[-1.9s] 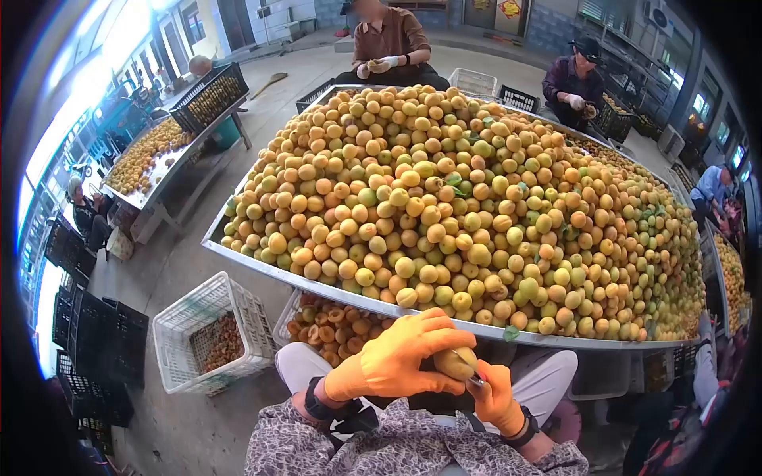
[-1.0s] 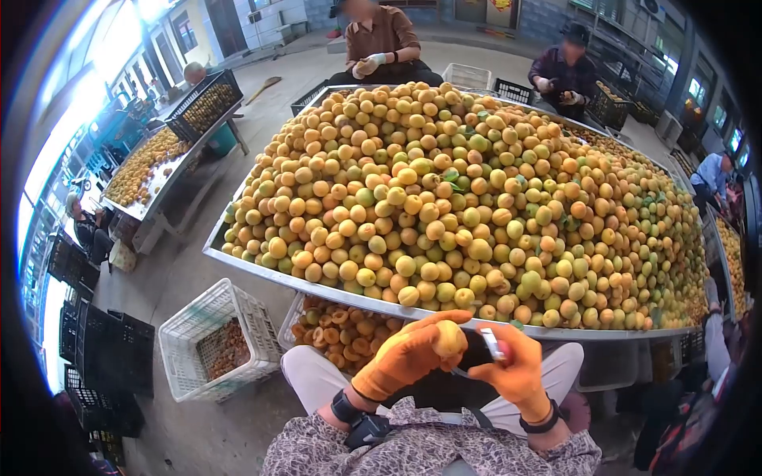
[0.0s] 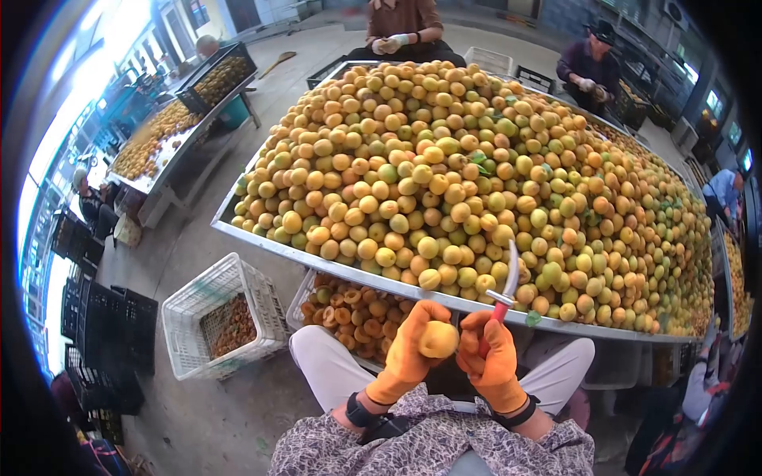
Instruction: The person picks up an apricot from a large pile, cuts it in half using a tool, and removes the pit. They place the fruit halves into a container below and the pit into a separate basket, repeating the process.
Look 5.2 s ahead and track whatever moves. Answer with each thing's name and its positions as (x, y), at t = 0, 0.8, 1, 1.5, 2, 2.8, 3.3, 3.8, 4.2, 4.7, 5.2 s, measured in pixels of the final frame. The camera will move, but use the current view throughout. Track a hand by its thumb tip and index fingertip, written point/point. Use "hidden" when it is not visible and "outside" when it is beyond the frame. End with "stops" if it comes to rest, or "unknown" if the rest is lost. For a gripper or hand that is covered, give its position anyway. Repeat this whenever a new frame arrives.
red-handled curved pitting knife: (505, 293) (385, 294) (388, 319) (413, 357) (418, 348) (403, 372) (507, 315) (545, 329) (542, 331) (556, 332) (565, 335)
yellow-orange apricot: (437, 339) (337, 353) (349, 357) (389, 371) (410, 360) (414, 394) hidden hidden hidden hidden hidden
left hand: (421, 312)/(443, 316) (308, 329)/(352, 340) (329, 333)/(364, 347) (372, 337)/(399, 350) (400, 335)/(418, 349) (407, 356)/(417, 369) (352, 296)/(349, 292) (411, 230)/(406, 222) (495, 233)/(495, 226) (538, 211)/(543, 194) (541, 197)/(530, 176)
right hand: (488, 324)/(461, 322) (364, 310)/(372, 285) (373, 348)/(376, 325) (404, 393)/(408, 357) (412, 378)/(419, 350) (420, 380)/(421, 371) (506, 333)/(513, 322) (541, 336)/(540, 335) (542, 345)/(539, 343) (555, 347)/(553, 346) (563, 349)/(560, 350)

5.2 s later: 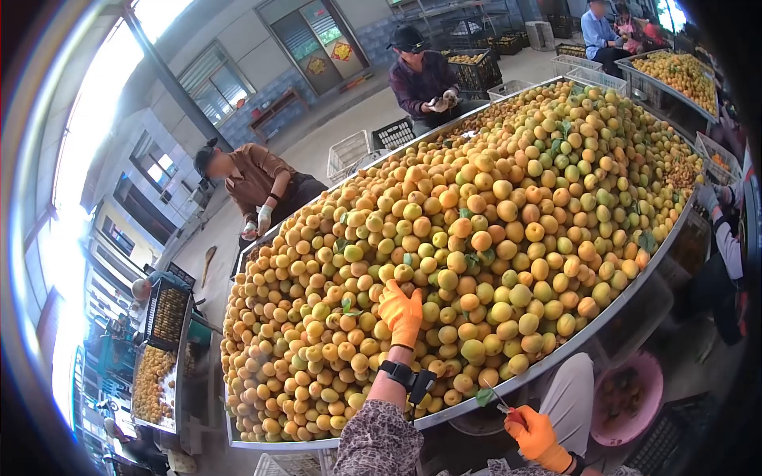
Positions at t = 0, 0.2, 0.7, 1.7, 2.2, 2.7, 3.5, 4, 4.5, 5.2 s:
red-handled curved pitting knife: (505, 408) (503, 411) (493, 417) (399, 459) outside outside outside (450, 462) (440, 465) (425, 466)
yellow-green apricot: (407, 289) (407, 291) (403, 312) (378, 460) (384, 472) outside outside (401, 454) (408, 464) (411, 468)
left hand: (419, 290)/(394, 282) (418, 294)/(392, 290) (418, 329)/(413, 308) (387, 471)/(375, 442) (401, 475)/(384, 460) outside/(389, 469) outside/(403, 474) (415, 449)/(401, 445) (424, 469)/(407, 449) (425, 472)/(408, 455)
right hand: (506, 424)/(510, 421) (503, 426)/(507, 422) (494, 434)/(497, 431) outside outside outside outside (453, 468)/outside outside outside

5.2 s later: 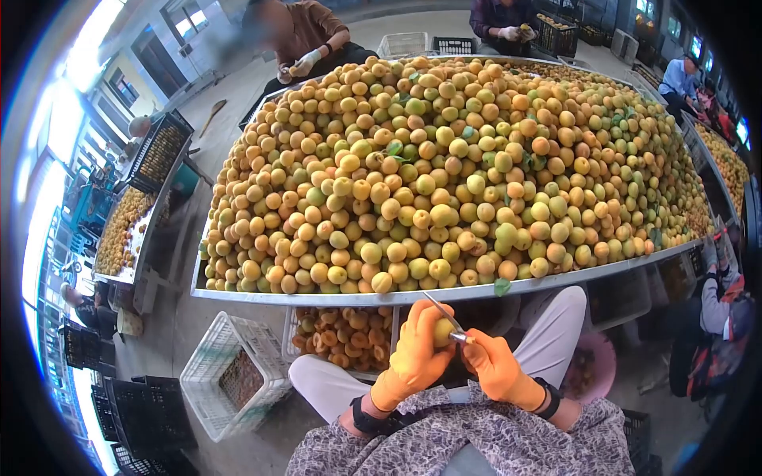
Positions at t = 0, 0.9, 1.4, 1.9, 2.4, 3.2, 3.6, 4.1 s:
red-handled curved pitting knife: (458, 333) (556, 286) (534, 300) (474, 320) (439, 331) (457, 355) (465, 363) (462, 369)
yellow-green apricot: (442, 332) (462, 302) (441, 294) (430, 299) (421, 310) (426, 348) (430, 355) (421, 364)
left hand: (451, 344)/(449, 311) (468, 314)/(469, 281) (460, 306)/(443, 277) (398, 295)/(441, 279) (384, 304)/(437, 291) (442, 389)/(449, 330) (440, 400)/(450, 324) (429, 406)/(444, 335)
right hand: (462, 348)/(461, 352) (534, 314)/(526, 314) (520, 327)/(518, 324) (489, 343)/(474, 352) (449, 348)/(444, 354) (450, 367)/(440, 359) (456, 376)/(439, 357) (462, 376)/(445, 369)

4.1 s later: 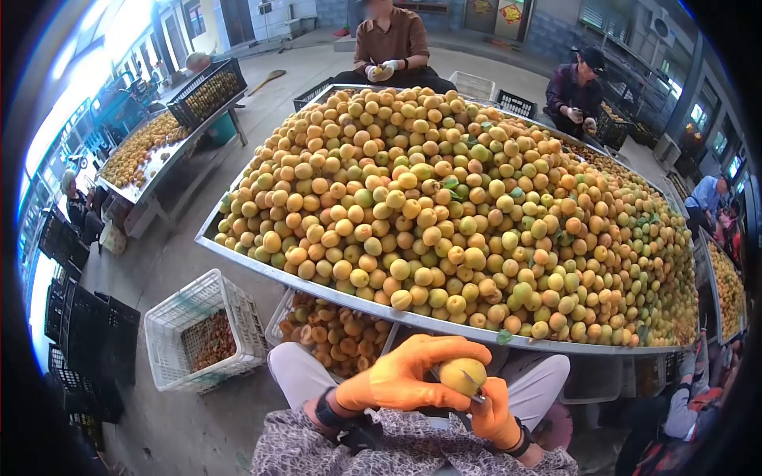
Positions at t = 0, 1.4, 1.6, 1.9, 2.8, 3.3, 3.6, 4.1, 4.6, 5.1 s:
red-handled curved pitting knife: (477, 393) (456, 353) (442, 361) (457, 351) (436, 356) (456, 322) (403, 324) (378, 335) (395, 359) (436, 351)
yellow-green apricot: (462, 376) (445, 358) (438, 367) (446, 353) (430, 362) (427, 359) (387, 365) (371, 367) (391, 387) (412, 385)
left hand: (463, 413)/(485, 356) (437, 334)/(467, 328) (444, 367)/(450, 340) (445, 359)/(450, 336) (424, 341)/(437, 350) (365, 327)/(396, 349) (328, 328)/(340, 327) (355, 364)/(366, 352) (384, 388)/(384, 375) (407, 402)/(404, 363)
right hand: (481, 397)/(458, 390) (443, 381)/(451, 335) (438, 380)/(446, 338) (436, 367)/(439, 341) (420, 370)/(430, 336) (447, 361)/(419, 338) (389, 375)/(375, 348) (365, 381)/(364, 359) (384, 401)/(381, 383) (413, 393)/(405, 371)

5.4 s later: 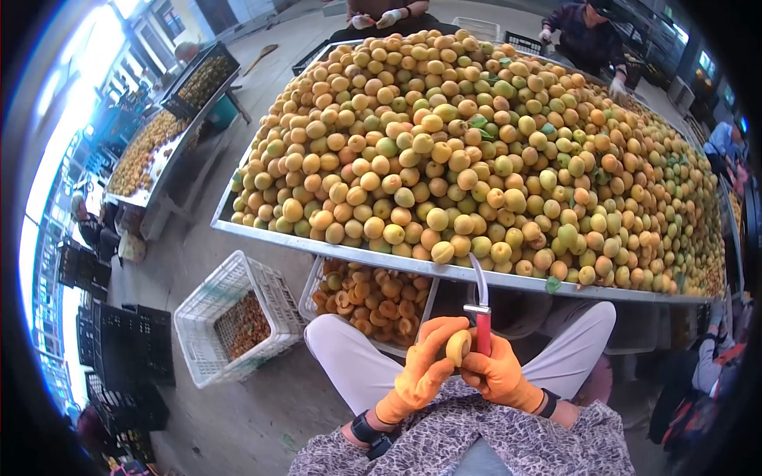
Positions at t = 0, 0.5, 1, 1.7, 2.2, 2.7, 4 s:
red-handled curved pitting knife: (482, 307) (507, 309) (467, 339) (472, 354) (453, 362) (433, 367) (443, 295)
yellow-green apricot: (458, 347) (436, 339) (445, 363) (455, 399) (455, 382) hidden (406, 314)
left hand: (456, 362)/(461, 321) (427, 331)/(454, 318) (444, 338)/(461, 345) (462, 363)/(476, 382) (439, 335)/(467, 361) (436, 338)/(459, 353) (412, 315)/(403, 304)
right hand: (461, 358)/(452, 340) (463, 353)/(469, 330) (456, 381)/(460, 342) (462, 410)/(459, 377) (462, 376)/(459, 357) (451, 373)/(438, 354) (440, 319)/(441, 305)

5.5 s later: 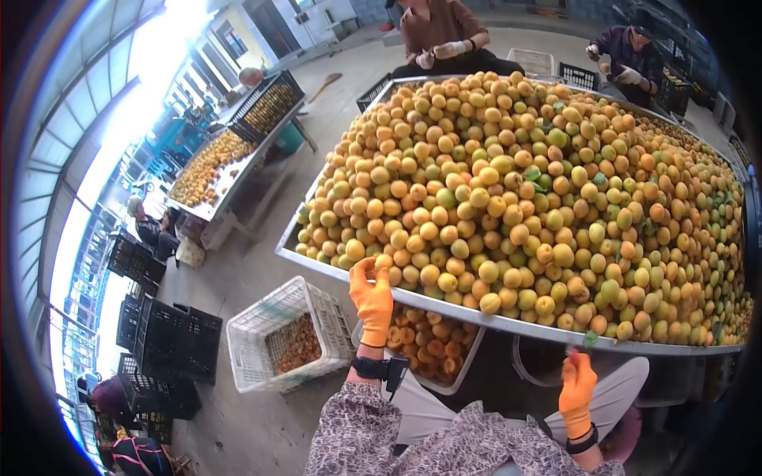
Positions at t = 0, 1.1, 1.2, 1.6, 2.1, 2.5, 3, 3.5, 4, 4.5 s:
red-handled curved pitting knife: (573, 353) (543, 350) (543, 347) (546, 345) (512, 345) (506, 345) (515, 351) (510, 342) (580, 366) (546, 364)
yellow apricot: hidden hidden hidden (374, 254) (456, 316) (483, 344) (487, 354) (494, 346) (503, 320) (515, 345)
left hand: (385, 269)/(375, 262) (412, 264)/(393, 254) (412, 264)/(395, 255) (391, 251)/(379, 249) (441, 323)/(462, 297) (458, 348)/(496, 326) (476, 360)/(502, 334) (498, 349)/(500, 330) (503, 324)/(510, 309) (498, 341)/(529, 325)
right hand: (564, 366)/(566, 362) (540, 370)/(541, 370) (539, 367)/(540, 367) (541, 361)/(537, 362) (520, 365)/(507, 372) (520, 370)/(499, 379) (518, 378)/(500, 381) (511, 361)/(501, 351) (583, 370)/(583, 398) (554, 383)/(535, 397)

